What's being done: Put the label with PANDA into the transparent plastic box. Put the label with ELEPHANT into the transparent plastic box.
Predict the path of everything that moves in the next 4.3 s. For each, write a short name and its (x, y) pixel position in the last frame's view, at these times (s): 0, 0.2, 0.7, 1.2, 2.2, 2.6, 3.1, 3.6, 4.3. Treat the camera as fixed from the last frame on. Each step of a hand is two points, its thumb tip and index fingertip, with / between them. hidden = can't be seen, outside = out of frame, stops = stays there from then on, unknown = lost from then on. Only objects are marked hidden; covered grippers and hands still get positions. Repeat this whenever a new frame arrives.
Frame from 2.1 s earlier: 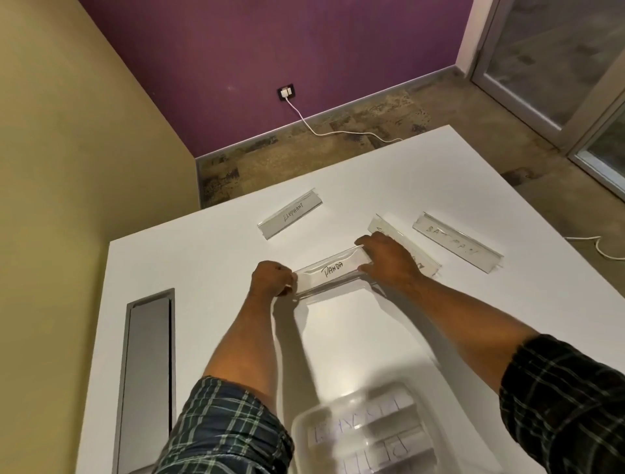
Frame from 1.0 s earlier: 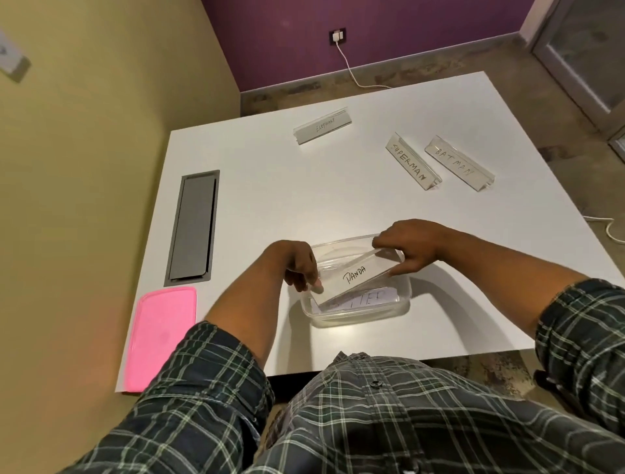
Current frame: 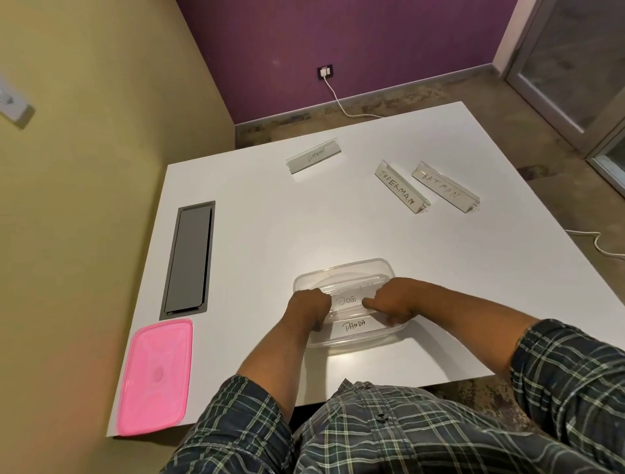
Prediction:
white ELEPHANT label: (314, 156) (314, 156) (314, 156) (314, 156) (314, 156) (314, 155) (312, 166) (322, 201) (337, 238)
left hand: (312, 322)/(316, 312) (313, 326)/(316, 314) (328, 305)/(318, 311) (303, 226)/(297, 234) (301, 186)/(285, 167) (306, 172)/(284, 157) (295, 174)/(286, 174) (291, 217)/(288, 208) (297, 259)/(295, 247)
right hand: (391, 320)/(372, 302) (391, 319)/(373, 305) (369, 315)/(376, 299) (360, 219)/(374, 220) (331, 168)/(342, 152) (323, 160)/(341, 136) (331, 163)/(335, 144) (352, 204)/(345, 185) (376, 243)/(365, 221)

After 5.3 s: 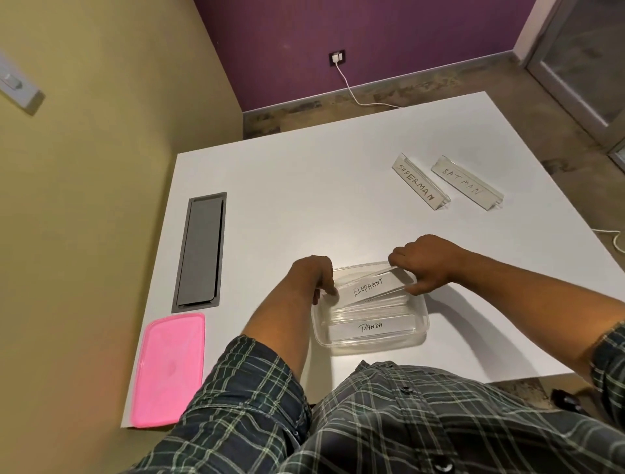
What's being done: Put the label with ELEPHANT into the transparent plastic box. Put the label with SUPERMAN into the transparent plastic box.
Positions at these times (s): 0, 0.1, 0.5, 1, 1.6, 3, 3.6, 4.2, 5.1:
white SUPERMAN label: (421, 182) (421, 182) (421, 182) (421, 182) (421, 182) (409, 199) (377, 214) (360, 274) (369, 320)
left hand: (333, 297)/(325, 292) (331, 299)/(322, 293) (324, 291)/(325, 285) (325, 294)/(326, 285) (355, 233)/(344, 243) (403, 157)/(398, 154) (358, 192)/(346, 186) (329, 277)/(319, 275) (338, 327)/(333, 312)
right hand: (408, 289)/(400, 266) (404, 292)/(399, 268) (403, 291)/(393, 275) (405, 279)/(394, 278) (392, 236)/(405, 234) (439, 198)/(442, 191) (412, 216)/(418, 192) (400, 280)/(399, 255) (405, 312)/(392, 295)

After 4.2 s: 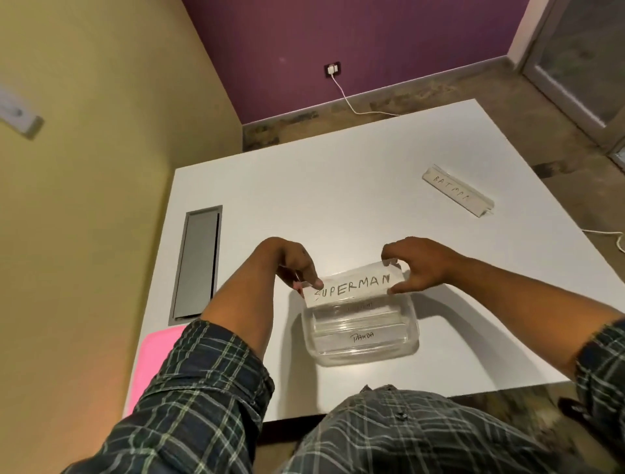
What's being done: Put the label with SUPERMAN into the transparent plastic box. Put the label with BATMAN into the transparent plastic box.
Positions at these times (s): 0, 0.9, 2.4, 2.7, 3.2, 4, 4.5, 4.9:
white SUPERMAN label: (353, 284) (364, 332) stops
white BATMAN label: (458, 191) (458, 191) (458, 191) (458, 191) (461, 190) (416, 203) (358, 248) (353, 283)
left hand: (319, 289)/(310, 287) (330, 339)/(325, 324) (409, 206)/(401, 188) (424, 192)/(417, 175) (445, 182)/(428, 150) (381, 190)/(378, 185) (325, 259)/(319, 247) (322, 300)/(312, 288)
right hand: (390, 291)/(389, 265) (398, 323)/(384, 306) (470, 223)/(485, 206) (479, 216)/(500, 199) (481, 210)/(491, 194) (453, 218)/(449, 194) (398, 246)/(389, 229) (391, 285)/(384, 263)

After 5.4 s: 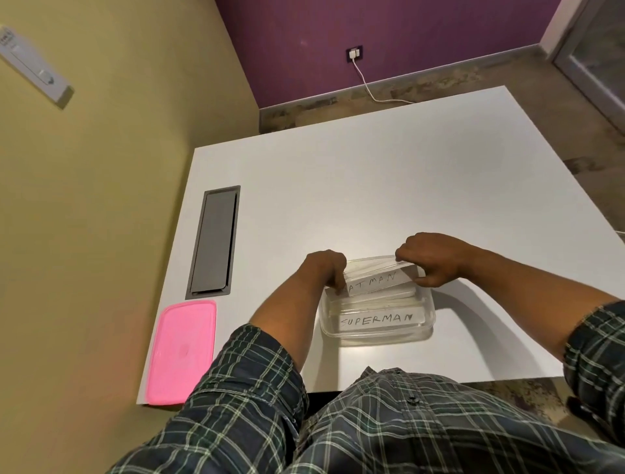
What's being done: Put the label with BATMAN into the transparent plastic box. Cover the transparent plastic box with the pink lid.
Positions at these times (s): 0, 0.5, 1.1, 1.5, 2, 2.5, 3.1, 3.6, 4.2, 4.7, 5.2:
pink plastic lid: (182, 351) (182, 351) (182, 351) (182, 351) (182, 351) (182, 351) (173, 355) (177, 354) (187, 344) (234, 263) (315, 251)
left hand: (337, 293)/(333, 281) (335, 292)/(335, 285) (334, 288)/(336, 286) (334, 291)/(335, 288) (336, 274)/(325, 272) (238, 311)/(215, 298) (184, 368)/(137, 359) (184, 374)/(141, 384) (164, 350)/(149, 370) (173, 278)/(207, 292) (289, 279)/(294, 289)
right hand: (416, 277)/(408, 262) (418, 287)/(404, 270) (412, 280)/(395, 271) (411, 280)/(400, 274) (362, 271)/(372, 264) (285, 263)/(273, 246) (217, 308)/(198, 288) (202, 329)/(203, 313) (218, 289)/(213, 290) (258, 217)/(265, 219) (358, 215)/(349, 212)

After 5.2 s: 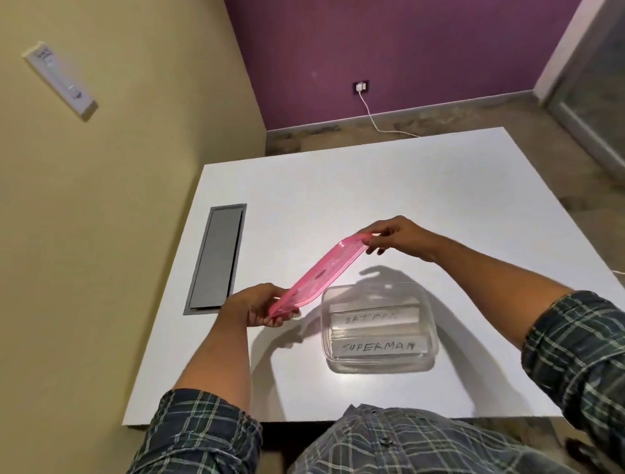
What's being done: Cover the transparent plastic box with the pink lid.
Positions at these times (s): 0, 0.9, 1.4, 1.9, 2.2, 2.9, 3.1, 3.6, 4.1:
pink plastic lid: (321, 274) (375, 316) (376, 320) (378, 321) stops
left hand: (294, 300)/(298, 310) (330, 325)/(323, 322) (330, 326)/(320, 321) (331, 347)/(326, 281) (329, 347)/(323, 278) (328, 346)/(323, 278) (340, 317)/(324, 300) (333, 290)/(316, 296) (332, 288)/(318, 297)
right hand: (366, 241)/(358, 237) (405, 287)/(402, 274) (412, 291)/(413, 283) (412, 294)/(415, 288) (413, 295)/(415, 288) (415, 289)/(427, 293) stops

